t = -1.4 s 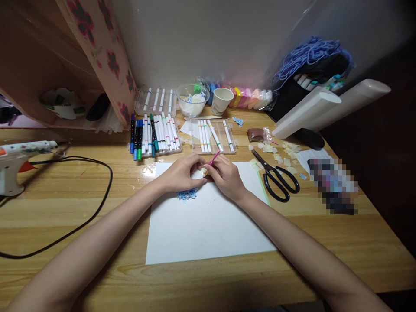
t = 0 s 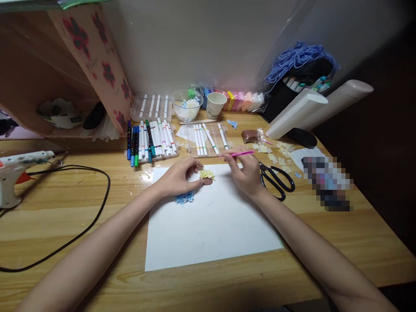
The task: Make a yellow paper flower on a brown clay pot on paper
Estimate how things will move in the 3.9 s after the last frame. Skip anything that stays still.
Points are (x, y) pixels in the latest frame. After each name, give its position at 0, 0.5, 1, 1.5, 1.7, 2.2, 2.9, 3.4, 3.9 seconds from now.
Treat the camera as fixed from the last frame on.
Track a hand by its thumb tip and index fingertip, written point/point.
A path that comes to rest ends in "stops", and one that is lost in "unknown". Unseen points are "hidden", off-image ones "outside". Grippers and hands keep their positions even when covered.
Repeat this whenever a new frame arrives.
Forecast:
pink sculpting tool: (239, 153) (293, 170) (290, 174) (296, 172) (280, 173) (246, 181) (242, 186) (227, 184) (224, 182)
small yellow paper petal: hidden hidden (252, 158) (260, 159) (255, 163) (224, 174) (203, 179) (201, 176) (200, 176)
left hand: (210, 183)/(203, 171) (232, 164)/(229, 162) (251, 158)/(249, 160) (262, 157)/(256, 158) (259, 161)/(251, 162) (225, 170)/(224, 164) (201, 179)/(202, 172) (197, 179)/(199, 172) (197, 177)/(199, 171)
right hand: (226, 156)/(221, 159) (276, 165)/(275, 164) (274, 175)/(286, 174) (275, 165)/(277, 165) (260, 166)/(262, 165) (229, 177)/(231, 176) (228, 177)/(222, 177) (218, 184)/(213, 185) (216, 182)/(211, 182)

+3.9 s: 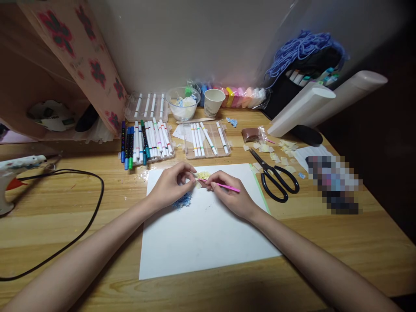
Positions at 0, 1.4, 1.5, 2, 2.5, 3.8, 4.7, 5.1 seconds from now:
pink sculpting tool: (222, 185) (220, 193) (219, 192) (220, 185) (218, 171) (213, 174) (219, 176) (197, 218)
left hand: (194, 180)/(196, 173) (194, 176)/(196, 171) (195, 176)/(196, 171) (192, 168)/(195, 168) (192, 171)/(195, 171) stops
right hand: (214, 186)/(208, 185) (212, 191)/(206, 192) (211, 190)/(205, 191) (210, 182)/(209, 188) (203, 169)/(210, 180) (200, 173)/(207, 183) (207, 173)/(204, 181) (184, 225)/(168, 220)

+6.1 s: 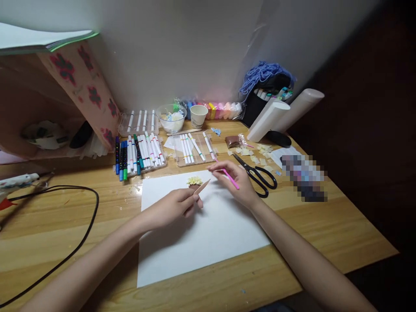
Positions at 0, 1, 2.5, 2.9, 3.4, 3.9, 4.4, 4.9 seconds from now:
pink sculpting tool: (228, 177) (220, 163) stops
pointed wooden craft stick: (198, 191) (233, 187) (210, 179) (210, 177) (210, 179) (209, 180) (216, 174) (263, 180)
left hand: (204, 195)/(204, 210) (196, 183)/(197, 199) (178, 174)/(179, 184) stops
right hand: (217, 172)/(214, 169) (214, 185)/(208, 183) (195, 181)/(194, 185) (196, 179)/(194, 184) (196, 181)/(195, 185) (196, 182)/(194, 185) (201, 176)/(198, 180) (247, 173)/(244, 170)

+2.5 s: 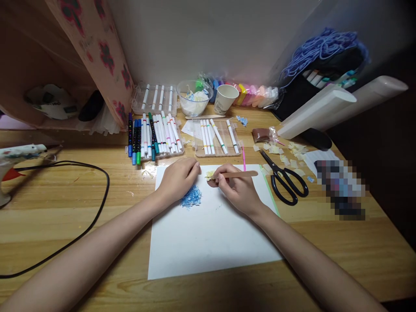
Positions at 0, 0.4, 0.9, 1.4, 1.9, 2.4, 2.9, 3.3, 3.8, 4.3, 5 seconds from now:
pointed wooden craft stick: (235, 175) (236, 174) (235, 176) (233, 177) (245, 171) (301, 186) (287, 186) (296, 191) (265, 197) (257, 184) (253, 179)
small yellow paper petal: hidden hidden hidden hidden hidden hidden (271, 174) (264, 183) (220, 190) (220, 184) (223, 167)
left hand: (197, 164)/(197, 176) (198, 164)/(198, 175) (198, 164)/(198, 175) (198, 164)/(198, 175) (198, 164)/(198, 175) (200, 162)/(198, 173) (245, 176)/(239, 183) (259, 180)/(253, 183) (218, 191)/(217, 191) (220, 181)/(218, 183) (227, 162)/(221, 165)
right hand: (218, 176)/(215, 180) (220, 174)/(217, 179) (219, 176)/(217, 180) (219, 176)/(216, 180) (227, 172)/(222, 175) (280, 175)/(277, 171) (273, 174)/(277, 172) (276, 181)/(273, 180) (254, 189)/(251, 187) (248, 174)/(241, 181) (245, 167)/(240, 182)

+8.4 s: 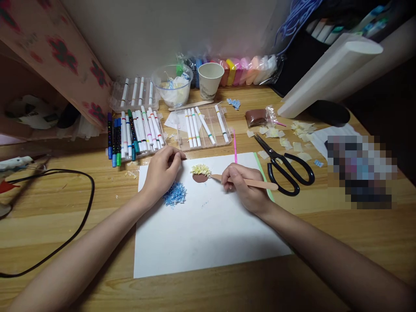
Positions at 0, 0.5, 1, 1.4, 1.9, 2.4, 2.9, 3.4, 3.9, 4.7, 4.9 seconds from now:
pointed wooden craft stick: (244, 182) (241, 175) (243, 180) (239, 179) (290, 147) (281, 166) (249, 187) (256, 178) (234, 189) (226, 186) (226, 187)
small yellow paper petal: hidden hidden hidden hidden hidden (262, 157) (212, 191) (205, 189) (197, 182) (194, 176) (194, 177)
left hand: (178, 154)/(184, 160) (178, 154)/(183, 161) (178, 155)/(183, 161) (178, 155)/(185, 159) (179, 153)/(183, 158) (177, 152)/(181, 157) (211, 191)/(208, 191) (200, 188)/(201, 189) (193, 177)/(191, 181) (191, 174)/(191, 176) (191, 174)/(191, 176)
right hand: (229, 169)/(224, 185) (228, 164)/(223, 181) (226, 167)/(222, 183) (225, 168)/(221, 184) (276, 145)/(271, 149) (262, 159)/(269, 163) (218, 192)/(231, 188) (246, 164)/(231, 168) (223, 184)/(225, 187) (214, 187)/(211, 184) (214, 187)/(211, 184)

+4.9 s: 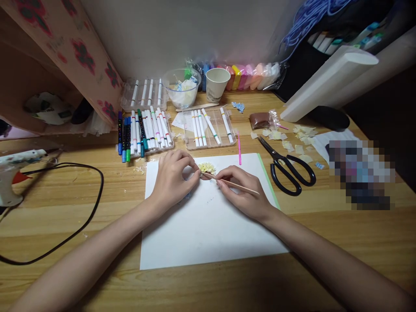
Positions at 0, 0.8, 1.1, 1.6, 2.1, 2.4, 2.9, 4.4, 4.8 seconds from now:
pink sculpting tool: (239, 148) (239, 148) (239, 148) (239, 148) (239, 146) (237, 137) (234, 127) stops
pointed wooden craft stick: (231, 184) (230, 177) (223, 160) (227, 160) (254, 152) (250, 140) (298, 136) (231, 176) (234, 175)
small yellow paper petal: hidden hidden hidden hidden hidden hidden (278, 131) (207, 179) (205, 177)
left hand: (198, 170)/(198, 173) (183, 154)/(186, 160) (182, 155)/(186, 161) (182, 155)/(186, 162) (183, 153)/(186, 161) (182, 154)/(186, 161) (184, 153)/(186, 161) (201, 177)/(204, 173) (200, 175)/(200, 176)
right hand: (220, 183)/(217, 181) (215, 174)/(216, 175) (211, 163)/(207, 170) (213, 164)/(210, 170) (239, 155)/(245, 152) (243, 144)/(240, 143) (280, 136)/(287, 138) (209, 182)/(224, 180) (214, 175)/(226, 177)

